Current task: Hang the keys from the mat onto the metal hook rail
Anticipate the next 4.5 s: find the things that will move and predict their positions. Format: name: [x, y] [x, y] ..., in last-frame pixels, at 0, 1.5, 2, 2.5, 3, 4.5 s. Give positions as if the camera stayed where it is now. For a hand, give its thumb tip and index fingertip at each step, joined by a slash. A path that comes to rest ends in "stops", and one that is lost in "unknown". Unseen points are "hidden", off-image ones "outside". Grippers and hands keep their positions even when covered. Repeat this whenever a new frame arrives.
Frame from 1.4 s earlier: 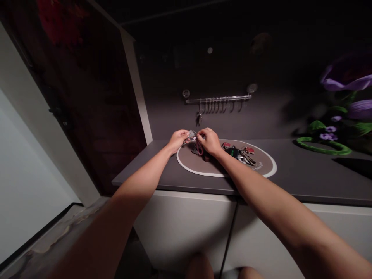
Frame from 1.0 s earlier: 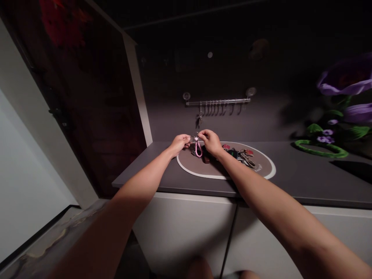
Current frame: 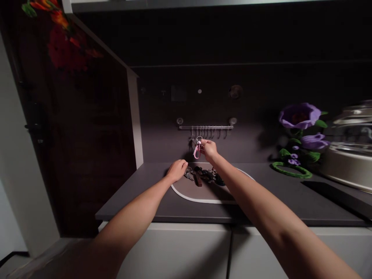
left hand: [187, 163]/[187, 167] [185, 163]/[186, 169] [185, 166]/[188, 167] [184, 169]/[188, 170] [183, 170]/[186, 171] [185, 160]/[186, 162]
right hand: [201, 140]/[200, 141] [198, 139]/[199, 139] [196, 152]/[195, 151] [194, 166]/[191, 165] [194, 167]/[190, 166] [189, 160]/[189, 163]

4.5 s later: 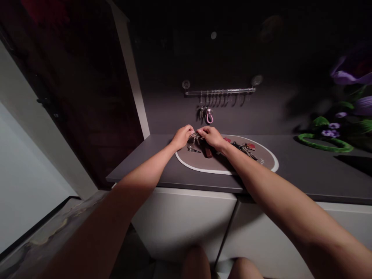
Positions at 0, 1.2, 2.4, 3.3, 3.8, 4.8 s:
keys with long brown strap: [194, 139] [197, 134] [211, 114] [213, 117] [210, 115] [210, 115]
left hand: [192, 131]/[194, 133] [192, 123]/[193, 125] [196, 134]/[194, 140] [194, 135]/[194, 140] [196, 142]/[196, 143] [194, 143]/[192, 143]
right hand: [198, 131]/[197, 134] [198, 128]/[198, 129] [214, 103]/[216, 101] [217, 109]/[217, 109] unknown

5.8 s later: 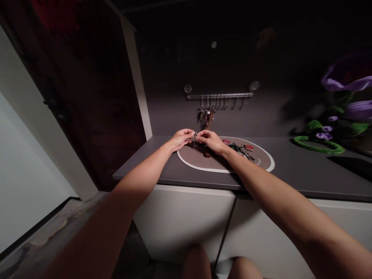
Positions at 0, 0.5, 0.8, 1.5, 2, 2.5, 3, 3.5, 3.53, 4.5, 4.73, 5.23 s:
small silver key set: [195, 139] [199, 136] [203, 132] [217, 113] stops
left hand: [196, 133]/[194, 133] [197, 132]/[196, 132] [197, 132]/[197, 136] [201, 142]/[200, 146] [200, 142]/[200, 146] [199, 141]/[199, 145] [201, 144]/[197, 144] [197, 143]/[201, 142] [197, 143]/[201, 142] [201, 141]/[202, 142] [202, 138]/[204, 140] [205, 134]/[203, 134]
right hand: [196, 138]/[197, 137] [200, 133]/[201, 134] [205, 127]/[206, 129] [218, 107]/[219, 106] [216, 109]/[217, 109] [216, 113]/[218, 112] [216, 124]/[219, 121] [211, 138]/[208, 135] [210, 138]/[208, 136] [208, 140]/[205, 139] [208, 140]/[205, 139] [207, 136]/[205, 136]

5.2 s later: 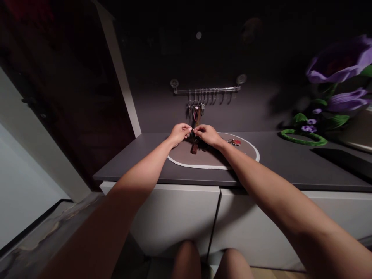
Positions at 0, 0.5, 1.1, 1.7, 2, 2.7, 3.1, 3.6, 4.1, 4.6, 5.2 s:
small black-headed key set: [192, 135] [194, 135] [200, 126] [209, 107] [209, 105] [208, 109] stops
left hand: [193, 129]/[191, 130] [195, 127]/[193, 128] [195, 129]/[196, 133] [196, 132]/[198, 136] [195, 133]/[197, 137] [193, 133]/[196, 137] [193, 133]/[195, 136] [192, 135]/[195, 135] [193, 137]/[195, 137] [195, 138]/[195, 140] [193, 134]/[194, 136]
right hand: [194, 131]/[193, 132] [195, 129]/[195, 131] [202, 120]/[202, 123] [212, 99]/[211, 100] [210, 96]/[208, 98] [210, 102]/[209, 104] [209, 105]/[207, 104] [208, 114]/[208, 112] [202, 133]/[199, 133] stops

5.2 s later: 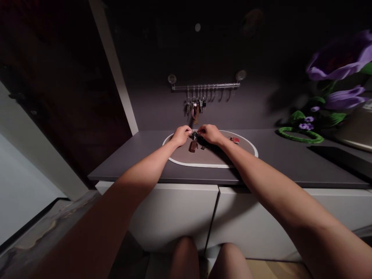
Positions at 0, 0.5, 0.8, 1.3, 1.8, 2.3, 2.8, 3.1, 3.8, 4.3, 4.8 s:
black key on ring: [194, 136] [193, 132] [192, 130] [194, 130] [201, 125] [211, 112] [212, 101] [210, 102] hidden hidden [209, 103]
left hand: [191, 131]/[192, 133] [190, 128]/[192, 129] [191, 125]/[192, 126] [194, 125]/[193, 126] [194, 126]/[195, 127] [196, 132]/[198, 135] stops
right hand: [200, 133]/[197, 133] [198, 131]/[196, 131] [196, 127]/[195, 126] [196, 126]/[196, 127] [201, 121]/[201, 123] [209, 107]/[210, 109] [214, 95]/[213, 96] [211, 96]/[211, 96] unknown

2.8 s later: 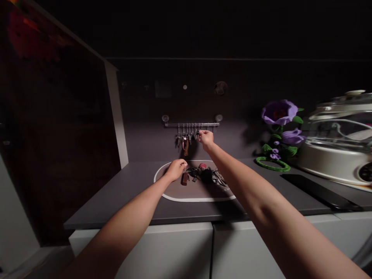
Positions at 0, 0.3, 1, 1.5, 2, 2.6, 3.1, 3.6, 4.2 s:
keys with brown leather fob: [185, 179] [185, 179] [185, 179] [185, 179] [185, 179] [185, 179] [180, 178] [181, 172] [182, 164]
left hand: [186, 164]/[188, 167] [186, 164]/[188, 167] [185, 164]/[187, 167] [185, 164]/[187, 166] [186, 164]/[187, 165] [192, 171]/[187, 173] [186, 175]/[185, 172] [185, 165]/[185, 162] [180, 157]/[183, 154]

